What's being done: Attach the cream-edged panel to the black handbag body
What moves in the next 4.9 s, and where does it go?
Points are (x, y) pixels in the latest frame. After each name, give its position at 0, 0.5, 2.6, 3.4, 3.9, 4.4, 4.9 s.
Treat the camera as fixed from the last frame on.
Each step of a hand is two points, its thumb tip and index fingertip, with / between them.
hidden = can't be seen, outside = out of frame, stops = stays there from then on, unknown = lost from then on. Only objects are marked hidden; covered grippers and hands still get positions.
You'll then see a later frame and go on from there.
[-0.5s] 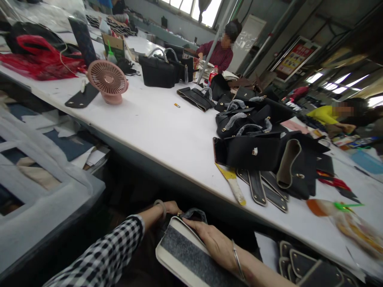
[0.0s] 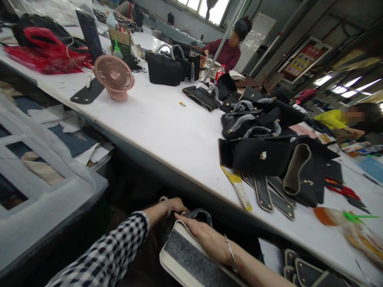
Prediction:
black handbag with cream-edged base panel: (199, 260) (198, 262) (209, 271) (220, 272) (212, 284) (214, 283) (214, 281)
left hand: (189, 211)/(182, 213) (190, 214)/(185, 214) outside outside outside outside outside

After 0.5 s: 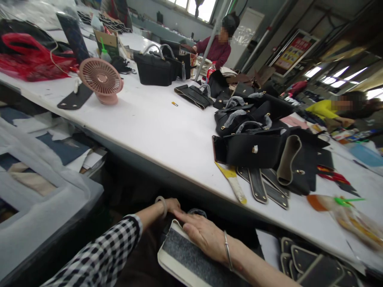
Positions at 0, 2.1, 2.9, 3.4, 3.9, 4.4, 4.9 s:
black handbag with cream-edged base panel: (196, 258) (206, 266) (216, 266) (209, 278) (211, 277) (211, 275) (213, 272)
left hand: (188, 212)/(183, 212) outside outside outside outside outside outside

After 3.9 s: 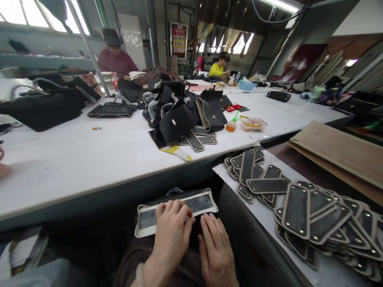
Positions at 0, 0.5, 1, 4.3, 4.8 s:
black handbag with cream-edged base panel: (175, 217) (175, 216) (175, 213) (184, 206) (173, 191)
left hand: (190, 216)/(192, 219) (180, 220)/(183, 226) (171, 226)/(174, 230) (215, 180)/(219, 184) (223, 189)/(222, 208)
right hand: (202, 238)/(201, 219) (195, 240)/(193, 224) (184, 245)/(179, 228) unknown

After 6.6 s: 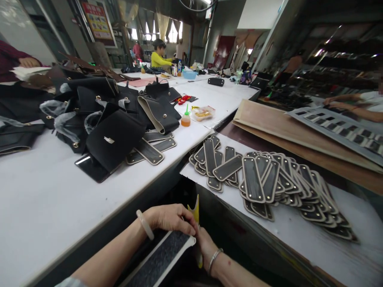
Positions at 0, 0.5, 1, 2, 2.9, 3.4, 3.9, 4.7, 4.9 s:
black handbag with cream-edged base panel: (159, 260) (162, 251) (158, 258) (162, 255) (159, 253) (154, 258) (152, 268) (159, 254) (158, 255)
yellow scraper with curved notch: hidden hidden (203, 231) (208, 251) (197, 254) (184, 257) (198, 267) (202, 238) (202, 237)
left hand: (195, 237)/(200, 235) (191, 231)/(196, 236) (195, 232)/(196, 234) (192, 240)/(198, 217) (187, 237)/(198, 215) (195, 227)/(198, 216) (180, 214)/(187, 216) (176, 218)/(185, 213) (177, 216)/(188, 215)

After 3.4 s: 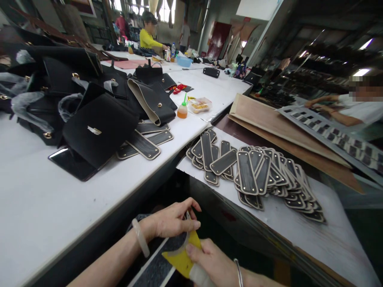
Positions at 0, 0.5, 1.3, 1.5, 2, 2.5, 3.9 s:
black handbag with cream-edged base panel: (157, 265) (155, 278) (160, 258) (160, 260) (156, 274) (159, 262) outside
yellow scraper with curved notch: (189, 259) (203, 267) (204, 236) (204, 234) (208, 233) (190, 210) (192, 226)
left hand: (200, 227)/(201, 214) (184, 216)/(190, 215) (180, 219)/(187, 211) (181, 218)/(191, 214) (182, 221)/(186, 217) (177, 219)/(168, 192) (180, 218)/(186, 224)
right hand: (185, 245)/(179, 266) (202, 259)/(188, 276) (195, 228)/(188, 217) (193, 228)/(187, 220) (205, 235)/(207, 246) (175, 200)/(188, 197) (179, 211)/(190, 214)

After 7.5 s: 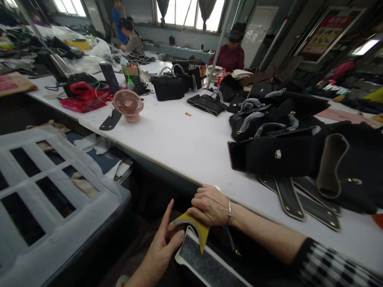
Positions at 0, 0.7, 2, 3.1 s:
black handbag with cream-edged base panel: (212, 265) (207, 256) (214, 266) (220, 274)
yellow scraper with curved notch: (197, 222) (199, 220) (202, 238) (202, 230)
left hand: (181, 230)/(169, 203) (183, 232)/(185, 212) (187, 235)/(193, 222) (192, 227)/(198, 233)
right hand: (187, 211)/(199, 211) (181, 218)/(192, 210) (187, 220)/(199, 224) (191, 228)/(207, 225)

